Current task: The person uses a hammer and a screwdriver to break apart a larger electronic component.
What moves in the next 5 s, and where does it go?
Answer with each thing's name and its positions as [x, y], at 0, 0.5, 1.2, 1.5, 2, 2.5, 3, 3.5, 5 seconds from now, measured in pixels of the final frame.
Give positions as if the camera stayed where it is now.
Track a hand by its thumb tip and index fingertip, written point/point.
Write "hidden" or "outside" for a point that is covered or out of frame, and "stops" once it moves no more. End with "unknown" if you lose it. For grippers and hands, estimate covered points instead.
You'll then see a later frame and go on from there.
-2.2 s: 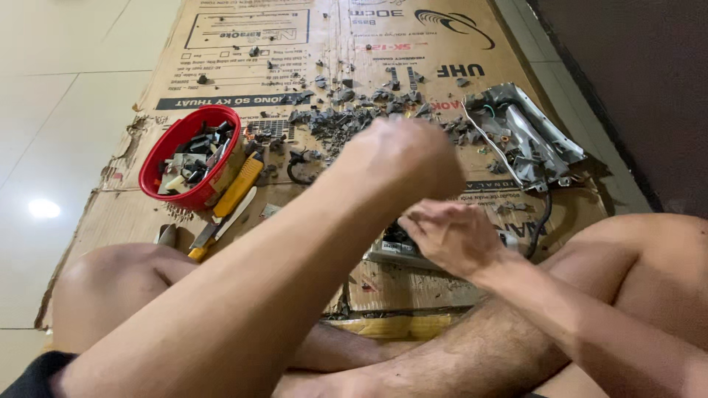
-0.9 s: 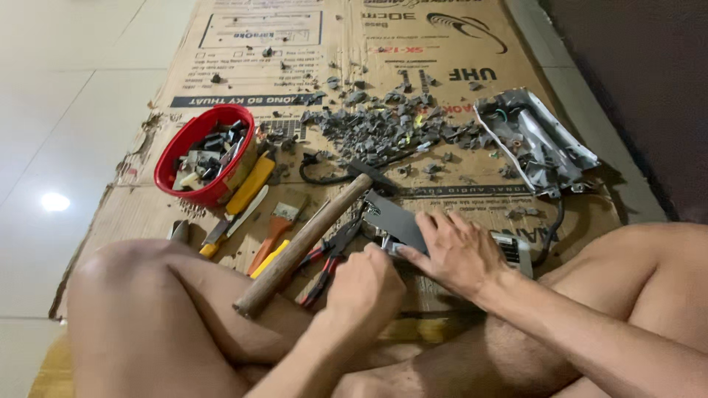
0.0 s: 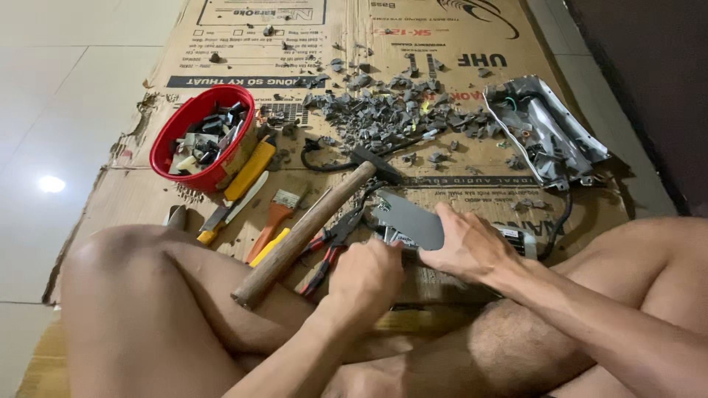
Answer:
circuit board: [424, 228] [444, 224] [441, 225] [467, 187] [440, 215] [438, 216] [441, 218] [458, 217] [425, 190]
left hand: [395, 248]/[390, 261] [398, 216]/[396, 233] [421, 220]/[412, 256] [387, 244]/[390, 280] [405, 223]/[401, 232] [426, 244]/[411, 249] [417, 282]/[401, 276] [430, 248]/[419, 249] [423, 235]/[414, 238]
right hand: [418, 253]/[434, 224] [428, 245]/[436, 234] [431, 223]/[442, 228] [448, 178]/[437, 182] [441, 234]/[433, 218] [443, 244]/[442, 212] [444, 237]/[439, 232] [443, 221]/[453, 229] [417, 231]/[434, 243]

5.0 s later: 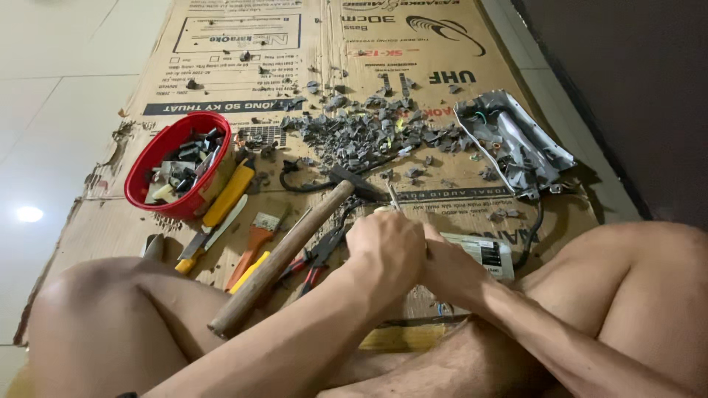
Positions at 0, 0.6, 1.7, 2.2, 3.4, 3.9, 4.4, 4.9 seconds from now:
circuit board: [398, 210] [431, 242] [434, 247] [439, 247] [437, 254] [434, 245] [415, 239] [418, 235]
red and black pliers: [316, 255] [316, 255] [316, 255] [316, 255] [318, 260] [340, 259] [379, 290] [380, 284]
orange-handled screwdriver: hidden hidden [356, 230] [351, 272] [345, 305] [345, 305] hidden hidden
left hand: [400, 253]/[392, 257] [377, 261]/[372, 275] [359, 244]/[354, 256] [349, 298]/[340, 296] [313, 297]/[295, 270] [356, 278]/[345, 282] [388, 287]/[383, 301] [393, 287]/[388, 300]
right hand: [393, 251]/[411, 260] [407, 245]/[415, 242] [424, 228]/[413, 253] [433, 220]/[407, 253] [421, 254]/[418, 260] [422, 246]/[426, 247] [412, 256]/[434, 260] [416, 251]/[435, 256]

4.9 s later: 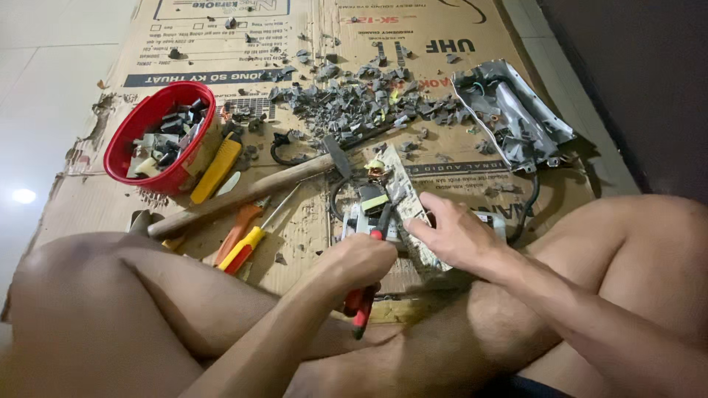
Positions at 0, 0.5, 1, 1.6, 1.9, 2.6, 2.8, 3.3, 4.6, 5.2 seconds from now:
circuit board: [412, 208] [414, 205] [421, 199] [414, 211] [420, 224] [429, 219] [433, 228] [428, 215] [419, 238] [415, 241]
red and black pliers: [371, 256] [380, 249] [389, 236] [365, 232] [352, 230] [367, 243] [368, 253] [359, 232] [336, 225] [335, 228]
left hand: [384, 259]/[379, 273] [400, 236]/[409, 261] [397, 211]/[412, 227] [369, 246]/[355, 248] [317, 250]/[329, 220] [381, 218]/[389, 245] [371, 223]/[387, 246] [383, 212]/[382, 244] [306, 253]/[313, 223] [348, 244]/[335, 245]
right hand: [408, 224]/[428, 229] [411, 203]/[429, 195] [414, 191]/[401, 207] [417, 204]/[430, 199] [418, 206]/[429, 208] [426, 207]/[425, 224] [422, 215]/[419, 237] [420, 200]/[422, 209] [400, 227]/[409, 232] [397, 231]/[408, 237]

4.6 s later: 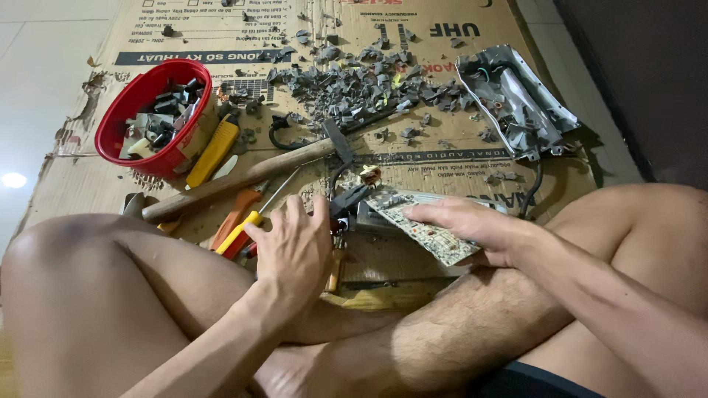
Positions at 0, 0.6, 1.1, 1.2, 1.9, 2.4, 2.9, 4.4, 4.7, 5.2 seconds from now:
circuit board: [420, 223] [416, 227] [431, 214] [430, 216] [417, 220] [425, 216] [414, 222] [404, 201] [396, 195] [392, 191]
red and black pliers: [336, 210] [334, 213] [338, 224] [339, 228] [306, 219] [302, 188] [336, 211] [280, 226] stops
left hand: [305, 237]/[313, 208] [348, 230]/[334, 231] [357, 205]/[366, 221] [356, 205]/[370, 220] [329, 189]/[340, 210] [313, 206]/[297, 206] [325, 224]/[322, 230] [375, 183]/[364, 180] [363, 171]/[354, 175] [364, 180]/[360, 187]
right hand: [402, 212]/[409, 218] [399, 216]/[408, 223] [409, 198]/[423, 221] [414, 198]/[426, 220] [413, 216]/[425, 217] [419, 214]/[426, 214] [410, 218]/[420, 212] [429, 218]/[412, 188] [432, 219]/[415, 184] [422, 214]/[410, 197]

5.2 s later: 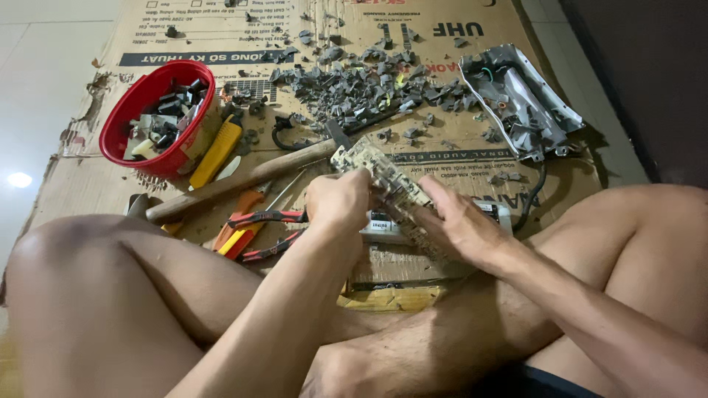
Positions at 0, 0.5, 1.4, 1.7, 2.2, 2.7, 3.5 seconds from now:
circuit board: [396, 192] [404, 190] [414, 210] [397, 186] [413, 199] [408, 206] [424, 209]
left hand: [368, 182]/[364, 188] [385, 172]/[374, 190] [375, 207]/[372, 205] [361, 181]/[357, 181] [373, 186]/[377, 186] [368, 197]/[372, 212] [376, 191]/[368, 206]
right hand: [426, 216]/[414, 198] [430, 201]/[425, 175] [400, 190]/[419, 198] [382, 191]/[414, 203] [406, 183]/[421, 182] [403, 200]/[412, 188] [420, 189]/[416, 183]

